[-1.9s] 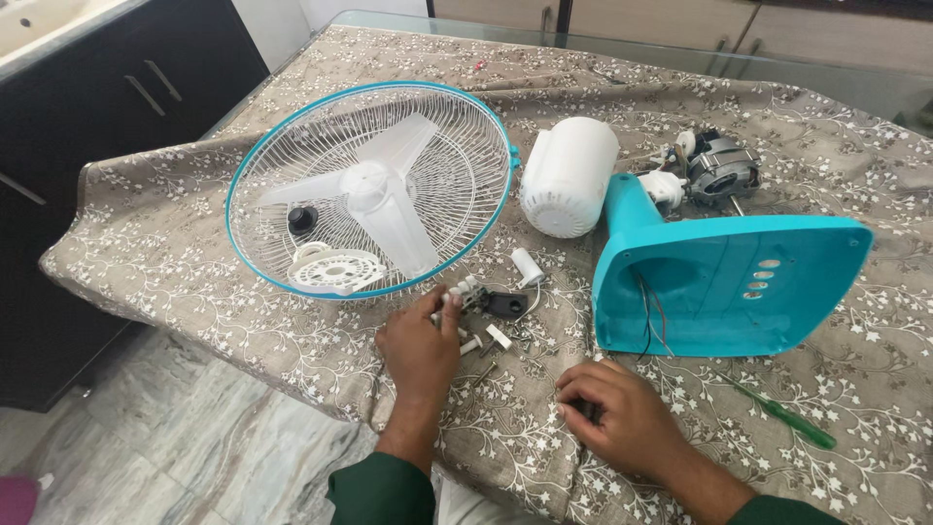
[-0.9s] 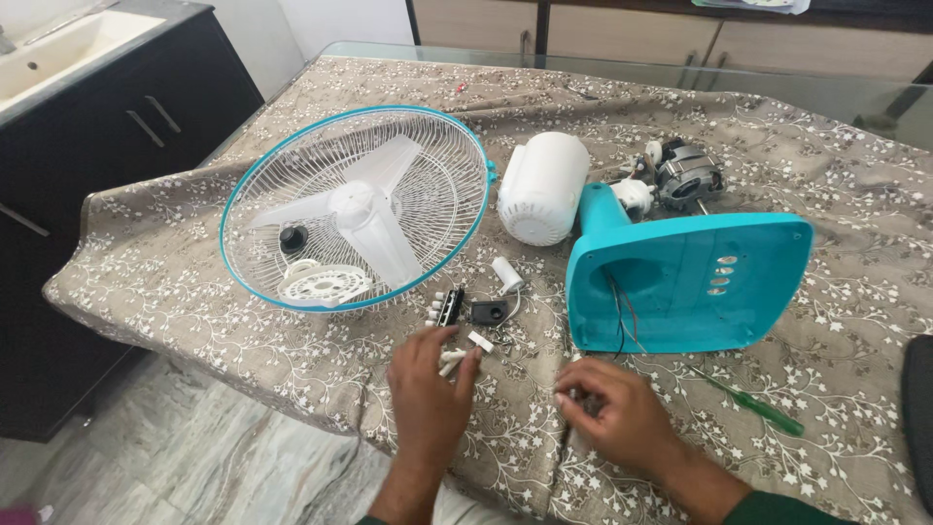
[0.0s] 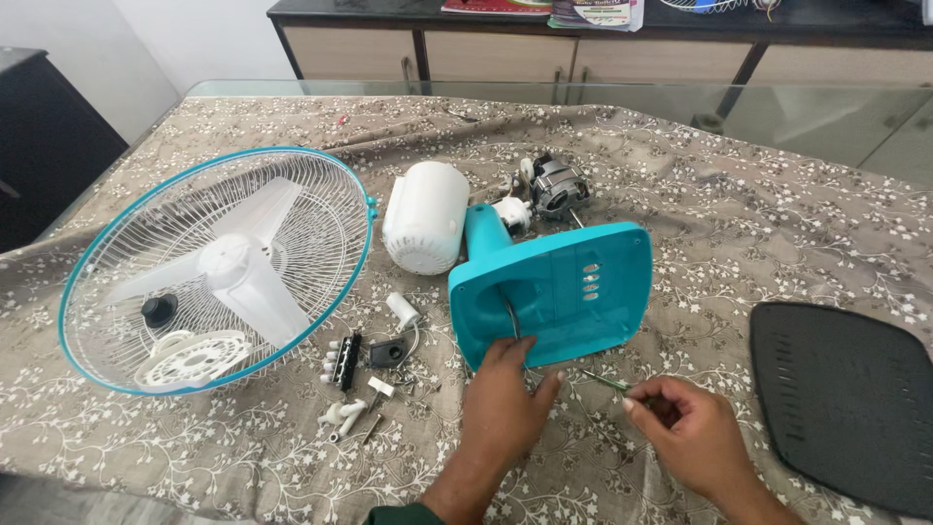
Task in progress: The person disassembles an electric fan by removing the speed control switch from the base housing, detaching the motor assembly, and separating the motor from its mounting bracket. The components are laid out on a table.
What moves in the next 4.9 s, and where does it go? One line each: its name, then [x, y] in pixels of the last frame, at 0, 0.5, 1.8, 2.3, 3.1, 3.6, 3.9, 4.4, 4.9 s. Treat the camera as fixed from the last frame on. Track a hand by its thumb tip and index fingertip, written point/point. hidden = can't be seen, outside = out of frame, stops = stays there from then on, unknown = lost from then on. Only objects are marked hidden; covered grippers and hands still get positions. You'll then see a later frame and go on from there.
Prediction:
teal fan base housing: [542, 287] [542, 287] [592, 294] [672, 293] [749, 278] [739, 259] [729, 261] [731, 266] [830, 245]
left hand: [558, 376]/[528, 335] [561, 397]/[557, 370] [549, 385]/[517, 339] [657, 428]/[641, 342] [545, 324]/[541, 294] [551, 332]/[541, 286] [495, 309]/[493, 300] [509, 361]/[506, 340] [521, 387]/[519, 358]
right hand: [628, 407]/[633, 401] [537, 335]/[517, 346] [679, 321]/[706, 278] [738, 379]/[731, 320] [759, 360]/[792, 359] [743, 353]/[779, 346] [748, 354]/[785, 355] [750, 357]/[787, 354] [846, 311]/[861, 314]

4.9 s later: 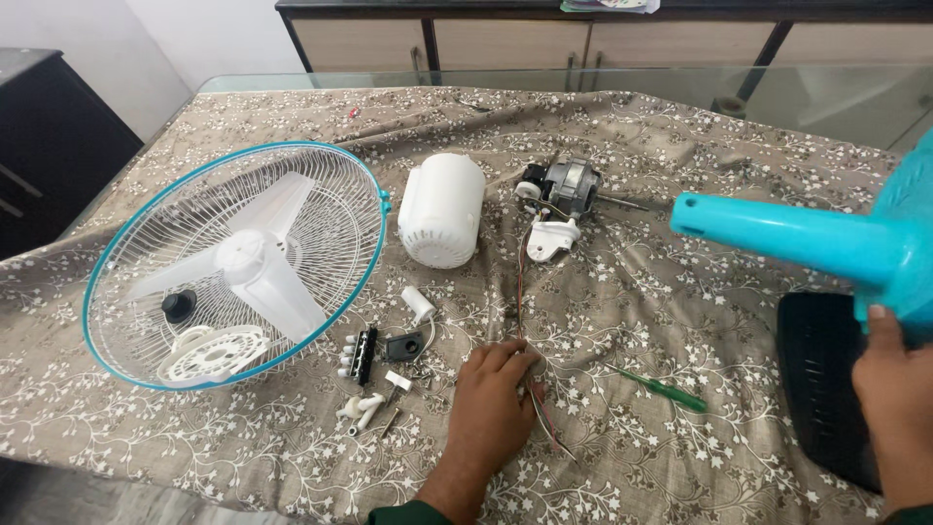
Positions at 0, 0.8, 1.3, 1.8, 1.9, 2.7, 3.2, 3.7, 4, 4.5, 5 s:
teal fan base housing: [882, 248] [787, 243] stops
green screwdriver: [666, 391] [666, 391] [666, 391] [660, 396] [676, 403] [800, 371] [526, 429] [297, 394] [317, 383] [325, 381] [325, 381]
black base plate: [824, 379] [847, 360] [870, 357] [852, 367] stops
left hand: [538, 387]/[535, 358] [537, 386]/[531, 359] [538, 383]/[528, 360] [587, 456]/[581, 412] [592, 472]/[588, 428] [611, 511]/[612, 473] [495, 455]/[498, 440] [296, 416]/[284, 408] [315, 403]/[297, 396] [482, 388]/[472, 368] [530, 299]/[543, 304]
right hand: [875, 309]/[892, 312] [769, 381]/[824, 330] [815, 374]/[871, 355] [664, 413]/[671, 388] [687, 419]/[697, 398] [782, 378]/[789, 370] [554, 437]/[550, 370] [540, 418]/[534, 365] [538, 420]/[534, 367] [590, 381]/[576, 352] [593, 417]/[572, 382]

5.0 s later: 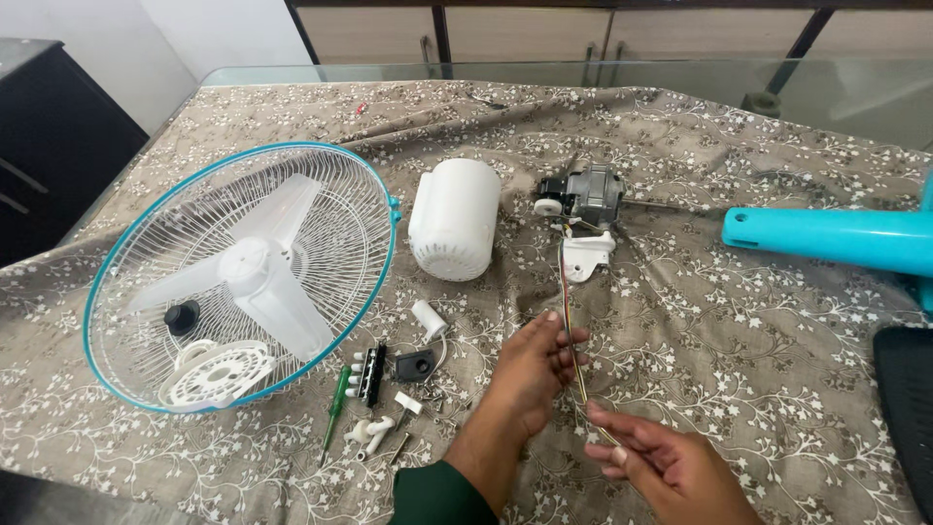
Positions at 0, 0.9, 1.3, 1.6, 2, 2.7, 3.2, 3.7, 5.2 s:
metal fan motor with wires: [589, 195] [604, 244] [621, 257] [621, 257] [621, 257] [614, 250] [613, 253] [617, 275] [604, 331]
left hand: [556, 319]/[569, 324] [722, 346]/[740, 334] [726, 471]/[723, 434] [620, 353]/[611, 336] [580, 348]/[550, 296] [577, 347]/[545, 296] [574, 347]/[546, 298] [574, 346]/[546, 293] [545, 343]/[540, 336]
right hand: [622, 451]/[598, 408] [670, 408]/[682, 367] [666, 408]/[691, 345] [690, 412]/[694, 356] [755, 369]/[757, 347] [575, 299]/[658, 225] [590, 304]/[639, 226] [624, 351]/[640, 254] [642, 366]/[652, 288]

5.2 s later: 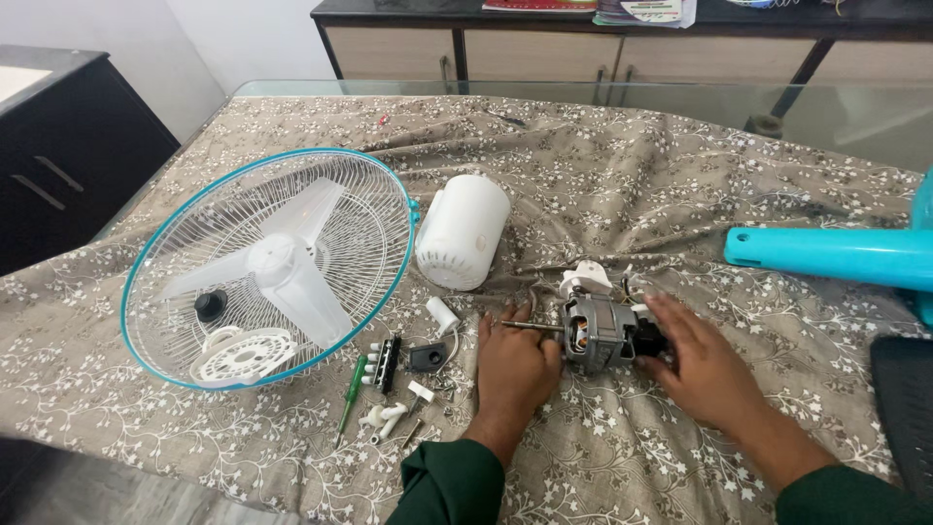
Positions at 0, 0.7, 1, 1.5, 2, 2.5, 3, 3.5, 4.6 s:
small black gearbox cover: [427, 357] [427, 357] [427, 357] [427, 357] [427, 357] [423, 355] [443, 331] [575, 389] [677, 398]
left hand: [547, 341]/[542, 335] [548, 320]/[538, 331] [541, 341]/[537, 333] [458, 415]/[455, 396] [335, 418]/[314, 402] [329, 424]/[321, 404] [329, 421]/[324, 407] [341, 415]/[330, 403] [672, 414]/[672, 394]
right hand: [638, 366]/[649, 293] [782, 362]/[784, 336] [760, 365]/[774, 355] [542, 447]/[537, 402] [467, 435]/[458, 403] [439, 380]/[407, 365] [445, 354]/[437, 339] [590, 380]/[583, 371] [696, 419]/[691, 378]

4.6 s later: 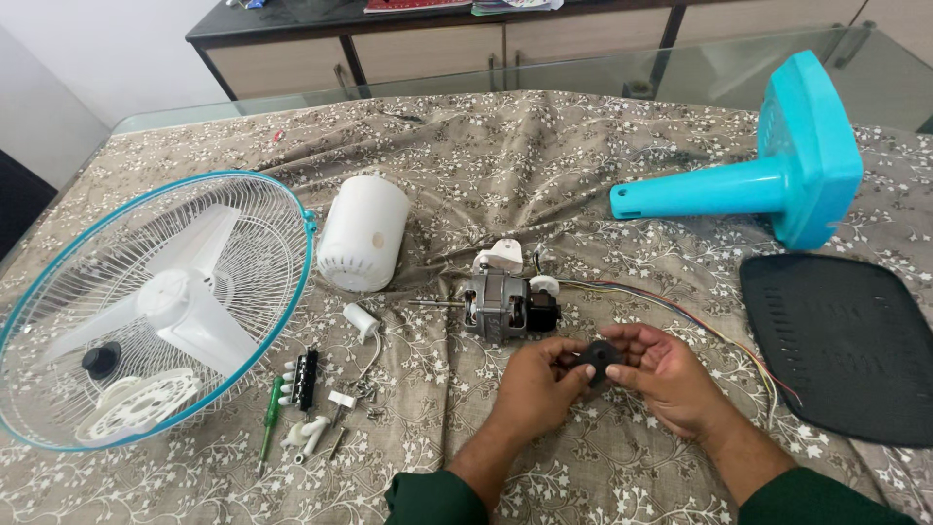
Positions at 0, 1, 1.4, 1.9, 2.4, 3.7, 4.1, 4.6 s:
small black gearbox cover: [599, 357] [578, 330] [565, 310] [565, 311] [561, 313] [555, 352] [559, 353] [572, 341]
white plastic gear shaft: [300, 433] [300, 433] [300, 433] [300, 433] [300, 433] [320, 428] [314, 424] [495, 375]
left hand: [590, 372]/[589, 354] [527, 349]/[470, 278] [522, 342]/[470, 280] [518, 342]/[469, 278] [515, 343]/[467, 280] [318, 441]/[303, 416] [304, 432]/[300, 416] [490, 387]/[490, 369]
right hand: [613, 372]/[604, 335] [577, 340]/[580, 319] [566, 324]/[577, 319] [561, 325]/[578, 308] [565, 328]/[569, 309] [552, 349]/[554, 335] [556, 347]/[558, 335] [580, 337]/[580, 326]

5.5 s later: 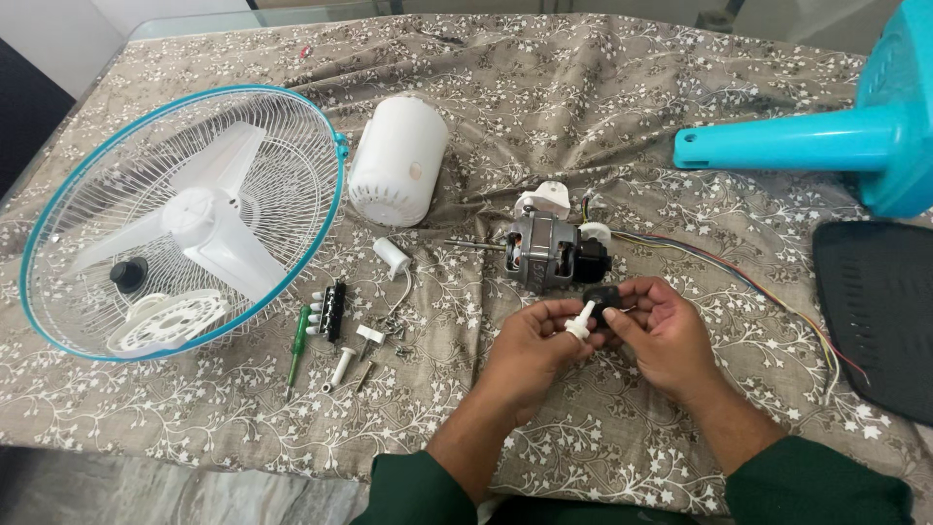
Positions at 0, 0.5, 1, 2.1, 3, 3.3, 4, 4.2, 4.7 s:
small black gearbox cover: [602, 302] [602, 306] [592, 316] [593, 323] [595, 342] [601, 340] [604, 317] stops
white plastic gear shaft: [580, 322] [581, 324] [578, 327] [583, 312] [599, 312] [589, 317] [595, 289] stops
left hand: [582, 335]/[584, 311] [580, 344]/[581, 317] [580, 337]/[570, 321] [572, 322]/[585, 289] [597, 350]/[597, 326] [593, 337]/[579, 309] [598, 303]/[588, 279] [600, 303]/[590, 271] [602, 305]/[587, 271]
right hand: [613, 314]/[617, 292] [613, 317]/[616, 297] [601, 336]/[601, 319] [598, 341]/[603, 313] [603, 344]/[613, 338] [602, 349]/[613, 340] [599, 328]/[601, 312] [602, 319]/[604, 308] [601, 320]/[604, 308]

